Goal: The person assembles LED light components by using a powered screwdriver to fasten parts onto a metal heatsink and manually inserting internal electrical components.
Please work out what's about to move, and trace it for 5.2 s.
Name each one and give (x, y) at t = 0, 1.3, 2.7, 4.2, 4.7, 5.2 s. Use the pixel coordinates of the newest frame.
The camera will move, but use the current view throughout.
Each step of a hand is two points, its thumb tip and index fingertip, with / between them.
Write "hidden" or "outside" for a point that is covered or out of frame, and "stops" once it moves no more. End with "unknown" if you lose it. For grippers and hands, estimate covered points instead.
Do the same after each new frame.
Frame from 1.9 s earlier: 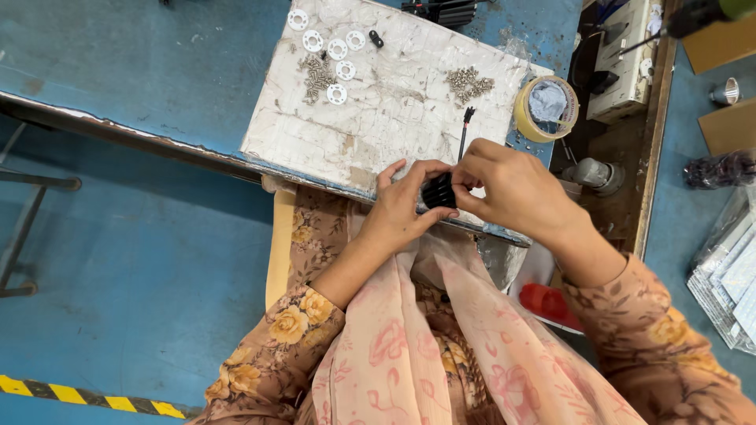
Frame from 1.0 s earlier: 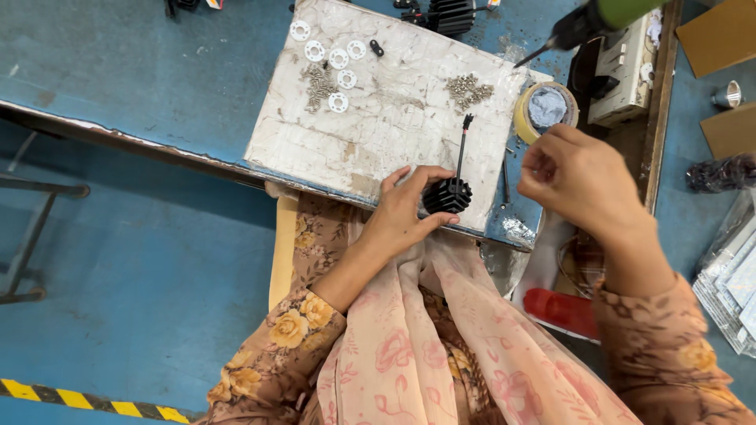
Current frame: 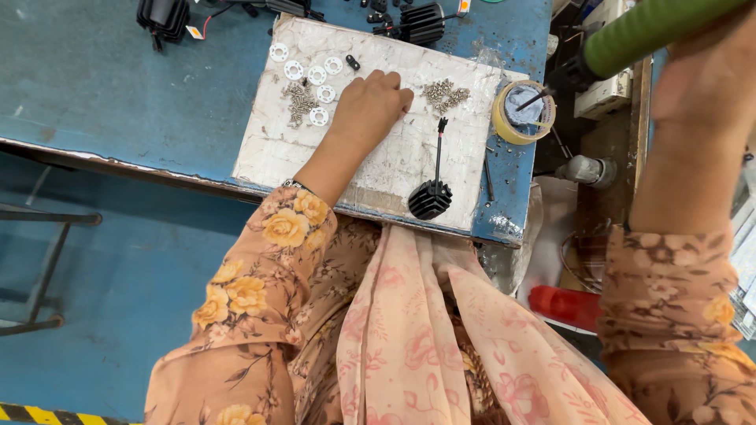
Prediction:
black finned heatsink with cable: (429, 199) (433, 201) (432, 201) (438, 222) (435, 215) (437, 200)
green powered screwdriver: hidden (661, 140) (581, 128) (526, 222) (532, 207) (511, 188)
left hand: (398, 110)/(400, 108) (433, 193)/(431, 183) (439, 225)/(432, 178) (428, 236)/(422, 185) (429, 233)/(423, 185) (432, 213)/(425, 170)

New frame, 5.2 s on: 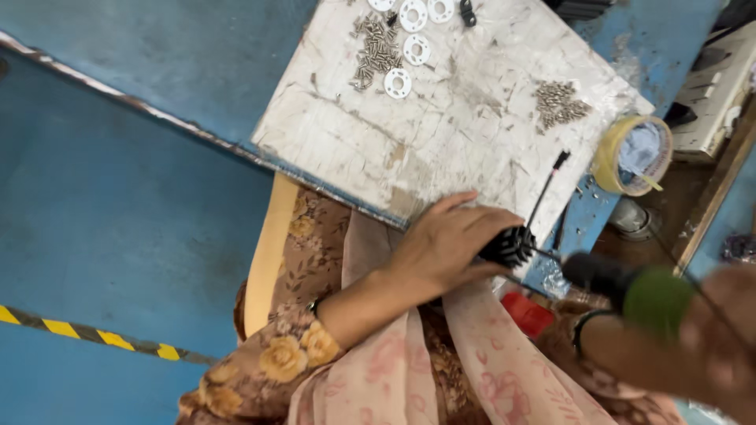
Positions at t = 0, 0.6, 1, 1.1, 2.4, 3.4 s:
black finned heatsink with cable: (509, 246) (592, 321) (611, 343) (591, 320) (527, 269) (524, 268)
green powered screwdriver: (656, 301) outside outside outside (721, 304) (688, 304)
left hand: (508, 271)/(519, 216) (629, 365)/(590, 285) (637, 388)/(611, 308) (597, 354)/(602, 290) (525, 298)/(540, 245) (519, 293)/(539, 241)
right hand: outside outside outside outside outside outside/(752, 373)

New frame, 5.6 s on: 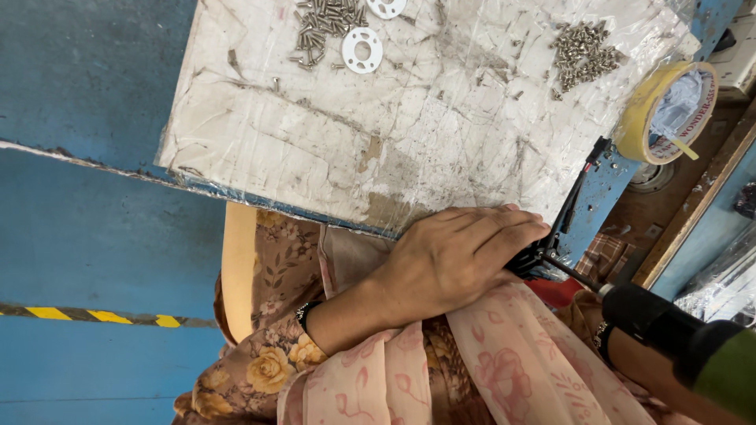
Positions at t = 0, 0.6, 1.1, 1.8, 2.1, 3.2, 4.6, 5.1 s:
black finned heatsink with cable: (530, 256) (533, 260) (528, 252) (535, 249) (536, 242) (527, 245) (515, 232) (523, 205)
green powered screwdriver: hidden hidden hidden outside outside (752, 292) hidden (714, 272)
left hand: (520, 275)/(541, 225) (515, 257)/(540, 229) (533, 277)/(547, 216) (547, 276)/(537, 206) (545, 273)/(542, 198) (529, 278)/(546, 213) (508, 262)/(527, 199) (525, 232)/(530, 176)

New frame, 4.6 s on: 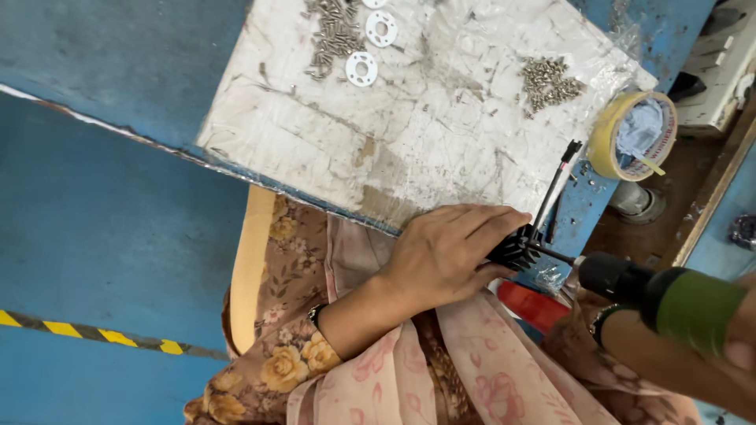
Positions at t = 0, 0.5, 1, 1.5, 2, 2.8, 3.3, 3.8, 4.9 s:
black finned heatsink with cable: (515, 248) (516, 226) (512, 195) (495, 185) (482, 191) (489, 199) (493, 210) (495, 190) (497, 199)
green powered screwdriver: hidden (697, 282) outside outside outside outside outside outside outside
left hand: (510, 276)/(523, 217) (525, 249)/(526, 199) (576, 301)/(554, 226) (555, 315)/(568, 246) (534, 282)/(544, 221) (534, 279)/(543, 218) (534, 282)/(543, 220) (540, 282)/(550, 224) (606, 373)/(587, 288)

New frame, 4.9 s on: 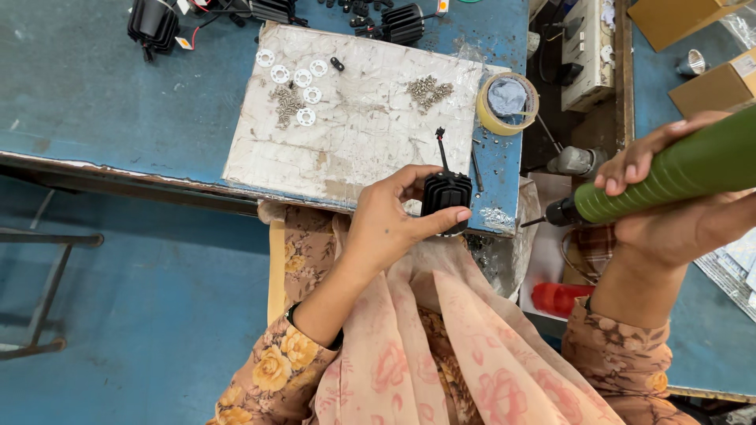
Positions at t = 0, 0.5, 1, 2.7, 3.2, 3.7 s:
black finned heatsink with cable: (446, 201) (445, 202) (443, 260) outside stops
green powered screwdriver: (673, 171) (664, 173) outside stops
left hand: (462, 215)/(445, 178) (460, 216)/(440, 180) (474, 271)/(487, 229) unknown
right hand: outside/(666, 167) outside/(666, 165) (631, 215)/(585, 169) outside outside outside

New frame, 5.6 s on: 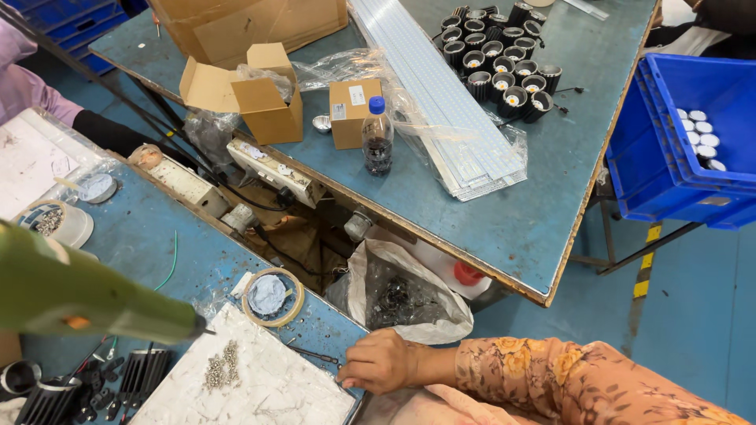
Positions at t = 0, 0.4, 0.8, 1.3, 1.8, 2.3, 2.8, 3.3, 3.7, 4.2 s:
black finned heatsink with loose LED chip: (144, 372) (144, 372) (144, 372) (144, 372) (143, 365) (233, 405) outside (326, 420) (333, 395) (338, 371)
right hand: (342, 385)/(345, 378) (344, 375)/(349, 371) (341, 361)/(341, 358) (344, 368)/(349, 364) (347, 385)/(353, 378) (345, 394)/(334, 380) outside outside/(303, 424) outside/(304, 393) (351, 384)/(307, 373)

